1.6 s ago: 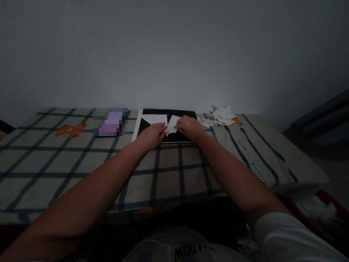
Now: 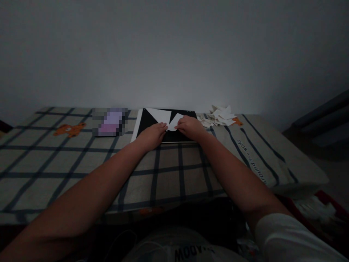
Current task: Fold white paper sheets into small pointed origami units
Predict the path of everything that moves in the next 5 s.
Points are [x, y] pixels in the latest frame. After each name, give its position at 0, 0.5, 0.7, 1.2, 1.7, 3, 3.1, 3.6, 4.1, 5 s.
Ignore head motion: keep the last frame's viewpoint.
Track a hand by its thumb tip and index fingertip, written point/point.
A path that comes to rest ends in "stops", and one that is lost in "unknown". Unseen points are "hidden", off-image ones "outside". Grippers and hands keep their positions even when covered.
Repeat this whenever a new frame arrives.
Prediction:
small white paper piece: [175, 122] [176, 124] [176, 123] [177, 123] [179, 119] [177, 124] [176, 122] [169, 125] stops
left hand: [165, 132]/[168, 127] [165, 133]/[168, 128] [165, 133]/[168, 127] [165, 134]/[169, 127] [167, 134]/[169, 128] [167, 132]/[170, 131] [168, 132]/[169, 133] [165, 125]/[162, 123] [165, 125]/[162, 114] [166, 125]/[165, 129]
right hand: [177, 128]/[177, 129] [178, 130]/[176, 130] [178, 130]/[176, 131] [179, 130]/[178, 131] [183, 121]/[179, 122] [183, 115]/[183, 116] [181, 117]/[182, 117] [174, 123]/[173, 123] [173, 123]/[173, 125] [173, 122]/[173, 126]

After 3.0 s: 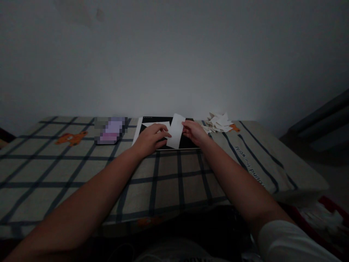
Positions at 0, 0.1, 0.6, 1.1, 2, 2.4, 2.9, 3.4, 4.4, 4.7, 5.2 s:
small white paper piece: [176, 131] [176, 129] [169, 132] [167, 134] [168, 133] [168, 134] [169, 141] [170, 133] stops
left hand: [166, 140]/[169, 138] [167, 140]/[169, 140] [164, 132]/[162, 130] [165, 132]/[162, 122] [165, 132]/[164, 136] [165, 132]/[164, 136] [168, 139]/[165, 142] [165, 132]/[163, 133] [168, 137]/[166, 135] [166, 138]/[167, 128] [166, 134]/[164, 122]
right hand: [182, 122]/[182, 124] [180, 124]/[181, 125] [174, 130]/[172, 130] [172, 131]/[172, 133] [172, 129]/[172, 133] [172, 130]/[173, 135] [171, 134]/[171, 136] [175, 126]/[174, 128] [177, 123]/[176, 124] [178, 124]/[177, 125] [173, 128]/[173, 129]

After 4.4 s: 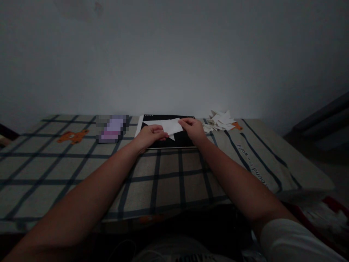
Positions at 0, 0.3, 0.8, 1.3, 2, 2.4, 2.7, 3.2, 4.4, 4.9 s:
small white paper piece: [172, 128] [173, 129] [171, 130] [166, 134] [165, 135] [167, 134] [168, 134] [169, 134] [170, 131] [169, 131]
left hand: [169, 135]/[167, 133] [167, 136]/[168, 126] [167, 133]/[165, 120] [170, 132]/[162, 135] [170, 134]/[163, 135] [171, 134]/[164, 135] [170, 131]/[165, 134] stops
right hand: [178, 121]/[177, 122] [179, 122]/[178, 123] [174, 126]/[174, 127] [169, 131]/[167, 134] [169, 131]/[169, 135] [170, 131]/[171, 135] [171, 130]/[171, 131] stops

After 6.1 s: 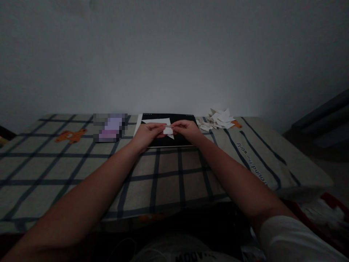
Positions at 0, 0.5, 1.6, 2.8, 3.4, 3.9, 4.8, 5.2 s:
left hand: [166, 128]/[167, 126] [166, 128]/[166, 125] [167, 130]/[168, 128] [167, 130]/[167, 132] stops
right hand: [171, 129]/[170, 127] [173, 130]/[169, 132] [170, 132]/[171, 132] [170, 131]/[170, 134] [169, 134]/[171, 135] [170, 131]/[171, 135] [170, 132]/[172, 131] [171, 130]/[171, 130]

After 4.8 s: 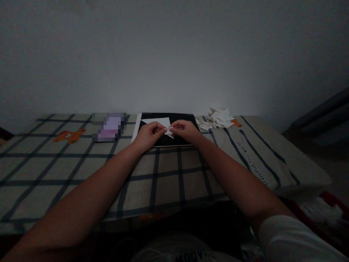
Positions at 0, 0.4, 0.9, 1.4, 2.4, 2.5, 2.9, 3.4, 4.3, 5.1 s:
small white paper piece: [169, 132] [169, 132] [167, 131] [168, 131] [172, 121] [181, 116] [196, 119] [197, 120] hidden hidden
left hand: [167, 130]/[165, 131] [167, 131]/[165, 133] [166, 129]/[165, 127] [169, 128]/[168, 128] [168, 129]/[166, 136] [168, 130]/[166, 135] [168, 131]/[166, 136] [166, 132]/[166, 134] [164, 136]/[166, 134] [156, 120]/[156, 121]
right hand: [169, 131]/[171, 130] [170, 129]/[171, 130] [169, 131]/[169, 133] [168, 130]/[167, 130] [176, 123]/[176, 124] [185, 118]/[185, 120] [201, 119]/[201, 120] [202, 119]/[202, 120] [170, 145]/[167, 141] [173, 124]/[172, 126]

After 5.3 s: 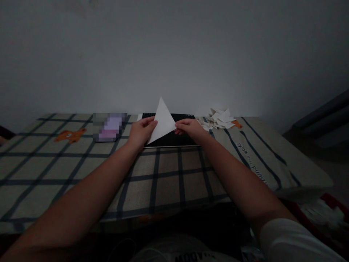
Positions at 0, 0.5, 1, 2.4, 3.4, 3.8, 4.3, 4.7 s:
large triangular white paper: [162, 122] [168, 127] [164, 128] [167, 130] [166, 132] [166, 132] [167, 138] [168, 138]
left hand: [158, 121]/[156, 119] [165, 127]/[164, 125] [154, 127]/[153, 127] [165, 139]/[166, 141] [159, 134]/[156, 127] [158, 133]/[158, 121] [164, 135]/[165, 130] [166, 139]/[165, 131]
right hand: [174, 125]/[174, 126] [173, 125]/[175, 127] [180, 131]/[183, 134] [173, 138]/[177, 142] [176, 135]/[173, 135] [175, 136]/[172, 126] [170, 141]/[170, 137] [173, 137]/[170, 128]

